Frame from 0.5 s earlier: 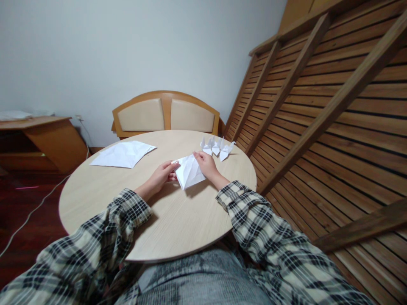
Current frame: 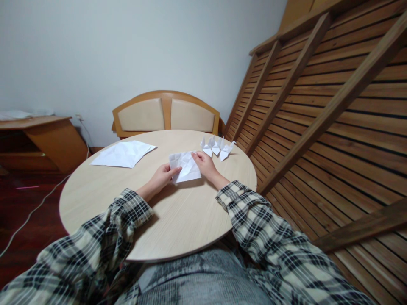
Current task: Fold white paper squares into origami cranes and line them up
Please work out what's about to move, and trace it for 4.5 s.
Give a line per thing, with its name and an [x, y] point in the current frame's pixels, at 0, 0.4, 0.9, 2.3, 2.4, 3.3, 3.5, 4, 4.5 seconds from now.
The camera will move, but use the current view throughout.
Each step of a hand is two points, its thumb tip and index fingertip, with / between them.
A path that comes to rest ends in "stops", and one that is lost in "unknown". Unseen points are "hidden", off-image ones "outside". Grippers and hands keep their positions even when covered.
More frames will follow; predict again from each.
partly folded white origami paper: [185, 167] [176, 158] [176, 157] [176, 156] [177, 157] [183, 158] stops
left hand: [182, 169]/[182, 170] [175, 160]/[173, 164] [179, 164]/[175, 161] [172, 160]/[172, 161] [171, 160]/[172, 161] [182, 166]/[182, 165] [181, 166]/[180, 165] [180, 165]/[178, 166] [183, 167]/[179, 169]
right hand: [191, 153]/[196, 162] [187, 158]/[192, 167] [188, 158]/[191, 166] [187, 167]/[182, 166] [186, 167]/[183, 166] [190, 156]/[192, 158] [189, 157]/[193, 158] [190, 157]/[196, 151] [185, 160]/[188, 160]

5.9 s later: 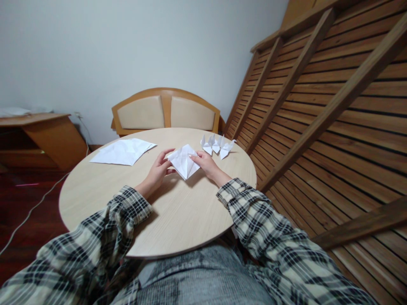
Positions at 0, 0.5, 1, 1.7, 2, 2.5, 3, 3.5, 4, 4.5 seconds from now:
partly folded white origami paper: [184, 161] [188, 164] [189, 169] [183, 171] [181, 171] [181, 172] [185, 169] [186, 163] [187, 162] [190, 160]
left hand: [176, 160]/[175, 151] [178, 168]/[183, 162] [181, 172]/[182, 170] [181, 168]/[176, 167] [179, 166]/[175, 155] [178, 164]/[177, 156] [182, 165]/[177, 154] [186, 169]/[180, 179] [186, 171]/[181, 178] [187, 173]/[184, 177]
right hand: [189, 156]/[188, 156] [189, 159]/[188, 159] [189, 161]/[188, 157] [185, 164]/[185, 162] [183, 167]/[183, 166] [180, 165]/[180, 169] [184, 161]/[186, 164] [189, 154]/[191, 158] [191, 153]/[193, 158] [194, 151]/[195, 155]

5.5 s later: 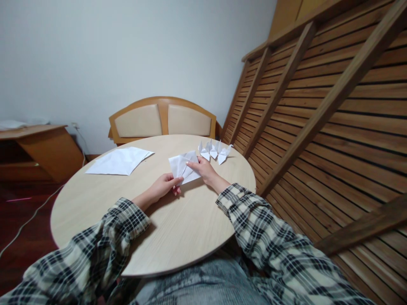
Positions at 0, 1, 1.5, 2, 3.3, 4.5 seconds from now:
partly folded white origami paper: [184, 168] [182, 173] [184, 169] [178, 163] [179, 162] [175, 165]
left hand: [185, 179]/[180, 187] [187, 185]/[183, 185] [183, 174]/[182, 184] [176, 167]/[177, 176] [169, 163]/[174, 171] [176, 174]/[177, 166]

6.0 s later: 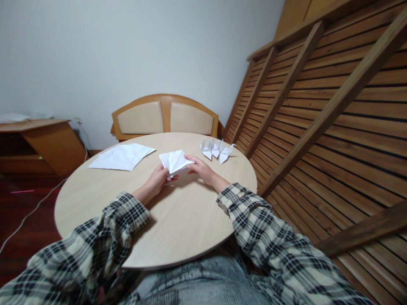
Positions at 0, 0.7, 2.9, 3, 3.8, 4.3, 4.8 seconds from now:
partly folded white origami paper: [176, 163] [178, 164] [181, 173] [181, 173] [184, 174] [183, 175] [183, 178]
left hand: [176, 170]/[178, 162] [180, 172]/[180, 167] [174, 163]/[174, 170] unknown
right hand: [186, 167]/[181, 157] [191, 170]/[181, 160] [187, 163]/[190, 170] [187, 162]/[192, 171] [188, 162]/[190, 170] [185, 164]/[189, 171] [185, 167]/[185, 164]

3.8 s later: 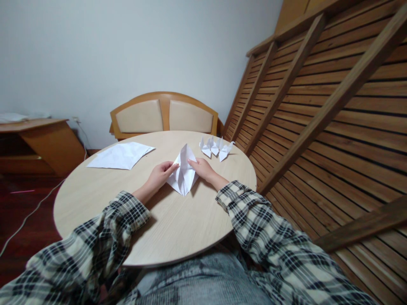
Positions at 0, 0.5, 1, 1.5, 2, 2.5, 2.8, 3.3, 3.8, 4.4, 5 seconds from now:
partly folded white origami paper: [183, 172] [182, 174] [183, 176] [184, 181] [184, 181] [184, 182] [182, 177] [180, 172] [182, 172] [182, 173] [179, 169]
left hand: [179, 165]/[179, 170] [180, 167]/[179, 171] [180, 169]/[179, 174] [183, 175]/[181, 180] [183, 174]/[181, 180] [184, 175]/[182, 179] [181, 171]/[178, 176] [176, 166]/[174, 171] [177, 166]/[174, 172] [178, 167]/[176, 172] [175, 165]/[175, 168]
right hand: [187, 161]/[189, 168] [184, 162]/[188, 169] [185, 166]/[184, 163] [187, 162]/[187, 163] [189, 153]/[193, 162] [188, 156]/[194, 164] [185, 159]/[188, 164] [186, 168]/[186, 167] [187, 167]/[187, 167] [188, 162]/[193, 168] [188, 157]/[187, 164]

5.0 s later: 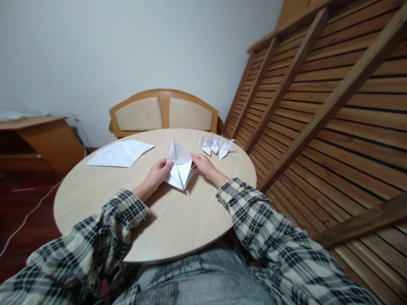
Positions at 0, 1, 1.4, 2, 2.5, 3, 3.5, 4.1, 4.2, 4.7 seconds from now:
partly folded white origami paper: [179, 167] [181, 171] [182, 172] [180, 178] [180, 183] [181, 184] [180, 172] [177, 169] stops
left hand: [175, 163]/[175, 166] [179, 164]/[180, 165] [182, 167]/[182, 166] [183, 173]/[183, 172] [185, 177]/[184, 177] [185, 179]/[186, 179] [181, 167]/[180, 165] [178, 163]/[172, 157] [178, 163]/[173, 157] [177, 162]/[176, 163]
right hand: [188, 154]/[187, 162] [181, 163]/[188, 166] [180, 168]/[182, 167] [180, 171]/[180, 168] [181, 163]/[185, 168] [188, 150]/[187, 160] [186, 152]/[186, 158] [180, 164]/[186, 170] [180, 165]/[187, 169] [180, 166]/[184, 165]

